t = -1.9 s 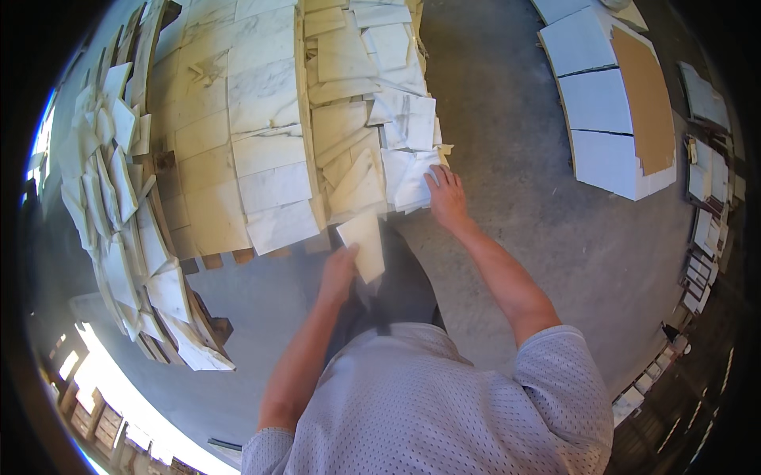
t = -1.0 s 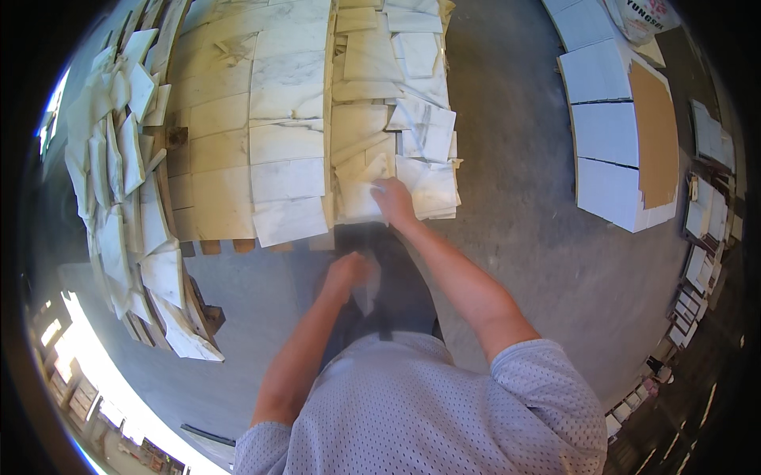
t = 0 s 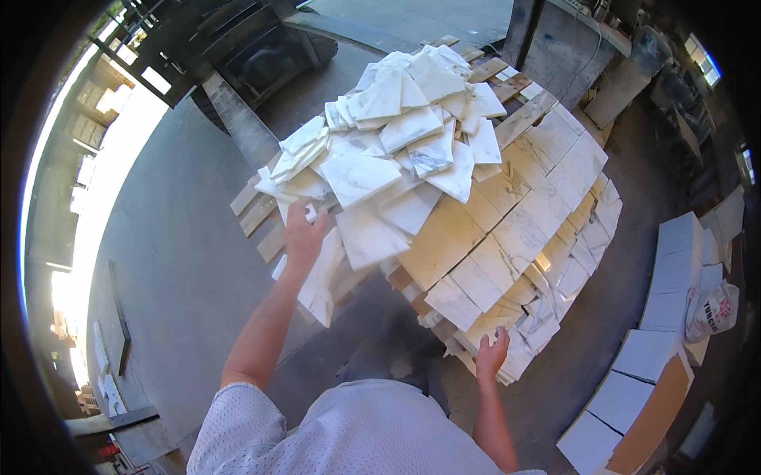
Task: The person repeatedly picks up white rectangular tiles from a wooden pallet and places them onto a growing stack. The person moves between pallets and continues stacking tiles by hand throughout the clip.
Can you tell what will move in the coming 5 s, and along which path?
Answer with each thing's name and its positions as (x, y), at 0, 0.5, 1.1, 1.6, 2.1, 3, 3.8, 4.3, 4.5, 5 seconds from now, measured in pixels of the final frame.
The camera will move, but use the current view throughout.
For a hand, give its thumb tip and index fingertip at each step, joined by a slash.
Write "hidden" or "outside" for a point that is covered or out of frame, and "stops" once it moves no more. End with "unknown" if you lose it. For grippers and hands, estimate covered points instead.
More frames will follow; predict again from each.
angular white marble tile: (304, 157) (308, 146) (285, 136) (284, 165) (475, 329) (509, 318) stops
squarish white marble tile: (303, 146) (304, 140) (282, 133) (266, 199) (436, 344) (443, 364) (522, 349) (551, 308) stops
five-sided white marble tile: (303, 135) (300, 133) (278, 129) (250, 194) (430, 327) (440, 353) (484, 334) (453, 354) (459, 360) (473, 362)
left hand: (322, 214)/(309, 200) (304, 170)/(307, 139) (273, 143)/(273, 130) (240, 206)/(248, 198) (401, 327)/(408, 315) (412, 354)/(414, 347) (462, 335)/(465, 328) (429, 351)/(432, 347) (434, 357)/(437, 354) (452, 357)/(455, 357)
right hand: (486, 337)/(499, 328) (475, 347)/(486, 338) (471, 351)/(481, 344) (447, 333)/(453, 322) (474, 345)/(465, 335) (504, 339)/(502, 338) (527, 361)/(522, 353) (553, 327)/(559, 331) (539, 330)/(545, 333) (494, 366)/(486, 359)

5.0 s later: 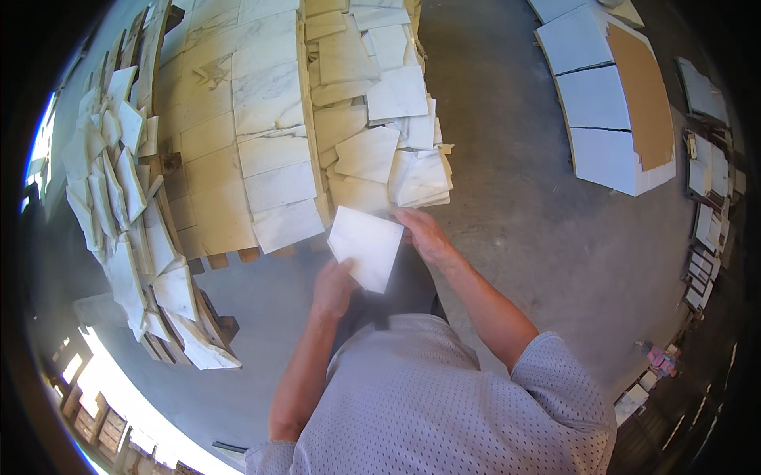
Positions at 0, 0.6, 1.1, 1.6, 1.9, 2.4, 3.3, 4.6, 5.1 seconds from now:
five-sided white marble tile: (365, 247) (419, 163) (417, 149) stops
large grey-veined marble tile: (127, 277) (127, 277) (127, 277) (134, 265) (142, 252) (160, 305) (275, 313) (291, 285) (326, 235)
irregular white marble tile: hidden hidden hidden hidden hidden hidden (294, 332) (307, 317) (312, 269)
left hand: (348, 259)/(355, 251) (354, 256)/(363, 256) (310, 280)/(317, 272) (142, 286)/(150, 276) (134, 262)/(142, 253) (152, 311)/(156, 293) (265, 330)/(271, 314) (282, 310)/(286, 295) (299, 269)/(304, 255)
right hand: (399, 217)/(390, 214) (435, 173)/(430, 170) (379, 217)/(379, 221) (263, 237)/(267, 239) (254, 262)/(257, 262) (270, 277)/(270, 278) (303, 255)/(303, 235) (337, 179)/(340, 181) (348, 241)/(339, 236)

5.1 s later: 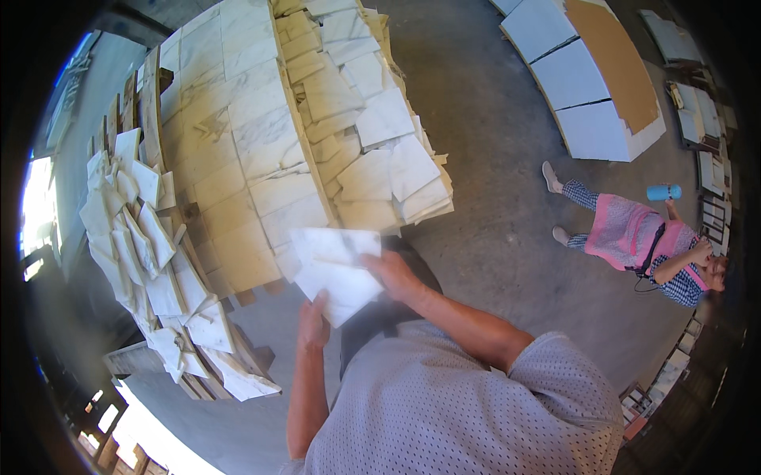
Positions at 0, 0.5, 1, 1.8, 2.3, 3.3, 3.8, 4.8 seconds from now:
large grey-veined marble tile: (342, 255) (416, 217) (414, 240) (404, 195) (408, 195) (407, 188) stops
irregular white marble tile: (335, 291) (331, 314) (333, 326) (345, 327) (348, 321) (361, 299) (363, 277) (401, 288)
small marble shard: hidden (318, 286) (323, 297) (334, 298) (337, 290) (352, 268) hidden hidden
left hand: (323, 292)/(325, 280) (315, 320)/(316, 306) (319, 332)/(320, 318) (330, 333)/(331, 320) (333, 327)/(335, 315) (346, 305)/(346, 291) (353, 288)/(350, 273) (386, 296)/(388, 286)
right hand: (363, 258)/(355, 256) (434, 227)/(428, 218) (434, 236)/(430, 231) (441, 198)/(423, 191) (422, 218)/(425, 219) (406, 239)/(402, 240) (387, 253)/(378, 250) (415, 278)/(405, 274)

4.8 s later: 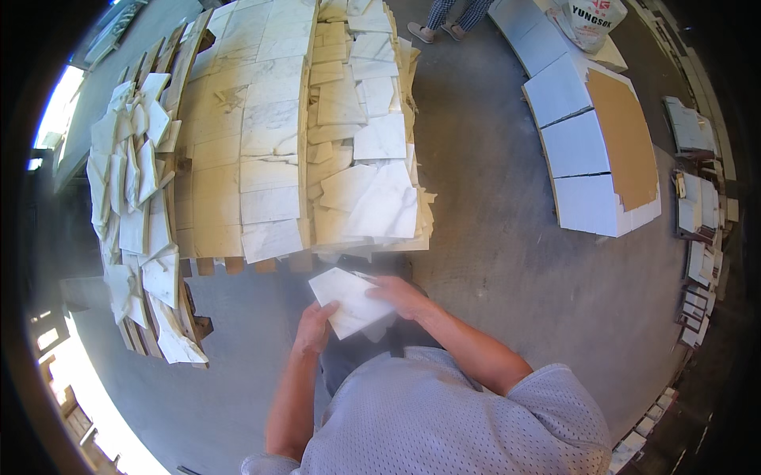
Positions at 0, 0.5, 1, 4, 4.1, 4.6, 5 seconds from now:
irregular white marble tile: (352, 300) (389, 222) (391, 136) (385, 151) stops
small marble shard: hidden hidden hidden hidden (350, 282) (351, 230) hidden
left hand: (335, 304)/(340, 295) (349, 266)/(356, 266) (325, 317)/(333, 315) (347, 277)/(335, 275) (356, 289)/(343, 280) (360, 240)/(341, 215) (354, 242)/(337, 227)
right hand: (367, 294)/(360, 289) (403, 229)/(400, 224) (397, 163)/(396, 153) (376, 310)/(376, 308) (378, 310)/(379, 308) (405, 323)/(405, 320) (432, 302)/(430, 302)

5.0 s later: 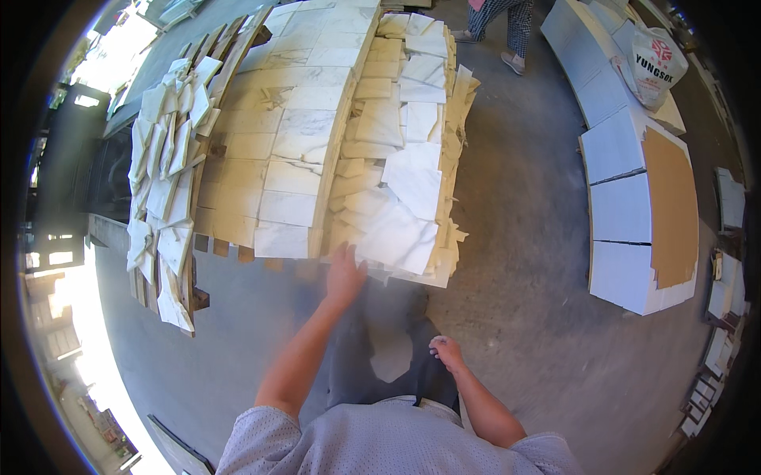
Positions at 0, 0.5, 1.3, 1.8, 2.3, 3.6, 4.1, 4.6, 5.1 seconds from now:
triangular white marble tile: hidden (120, 248) (157, 224) (158, 224) (145, 261) (363, 200) (362, 198) (338, 188) (338, 188)
narrow white marble tile: hidden hidden hidden hidden hidden (275, 337) (279, 328) (292, 318) (356, 280)
notched white marble tile: hidden hidden (152, 241) (152, 240) (140, 266) (251, 297) (257, 285) (270, 274) (266, 264)
left hand: (363, 263)/(351, 245) (228, 296)/(223, 284) (156, 235)/(160, 235) (153, 236)/(158, 236) (139, 274)/(145, 263) (240, 306)/(248, 298) (244, 292)/(255, 291) (258, 283)/(266, 275) (256, 273)/(268, 266)
right hand: (432, 341)/(431, 340) (427, 298)/(426, 300) (376, 290)/(376, 292) (393, 314)/(393, 315) (303, 283)/(305, 279) (372, 221)/(380, 224) (372, 217)/(380, 222) (327, 264)/(324, 269) (373, 286)/(371, 278)

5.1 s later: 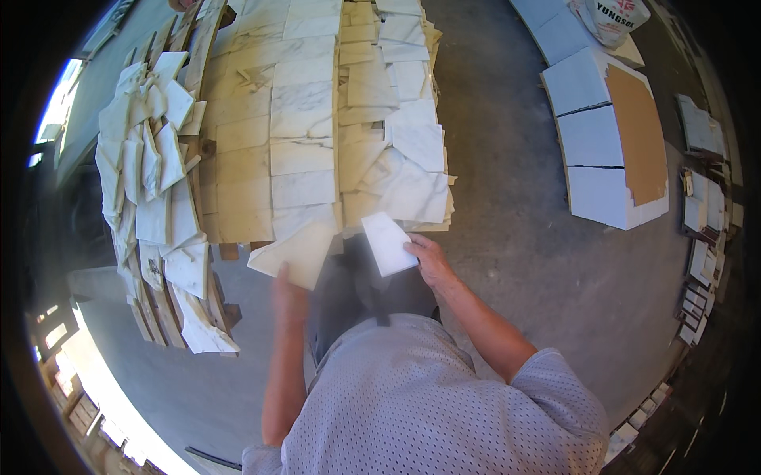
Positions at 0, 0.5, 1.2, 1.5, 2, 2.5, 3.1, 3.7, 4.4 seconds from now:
narrow white marble tile: (389, 243) (359, 188) (357, 187) (357, 187) (357, 187) hidden hidden hidden hidden
notched white marble tile: (295, 253) (311, 279) (357, 258) (401, 204) (379, 200) (368, 195) stops
white marble tile with dark mark: (188, 265) (188, 265) (188, 265) (188, 265) (188, 265) (188, 265) (188, 268) (190, 279) (383, 194)
jagged white marble pieces: (203, 327) (203, 327) (203, 327) (203, 327) (203, 327) (203, 327) (209, 315) (232, 333) (229, 335)
left hand: (287, 265)/(294, 255) (298, 288)/(301, 276) (339, 262)/(347, 259) (338, 283)/(345, 283) (320, 290)/(329, 289) (247, 323)/(246, 318) (214, 309)/(196, 316) (209, 333)/(221, 338) (206, 333)/(216, 328)
right hand: (404, 244)/(397, 238) (383, 202)/(383, 197) (394, 255)/(385, 251) (426, 218)/(420, 213) (398, 213)/(404, 204) (380, 199)/(384, 186) (207, 247)/(222, 243) (213, 260)/(217, 261) (412, 192)/(407, 194)

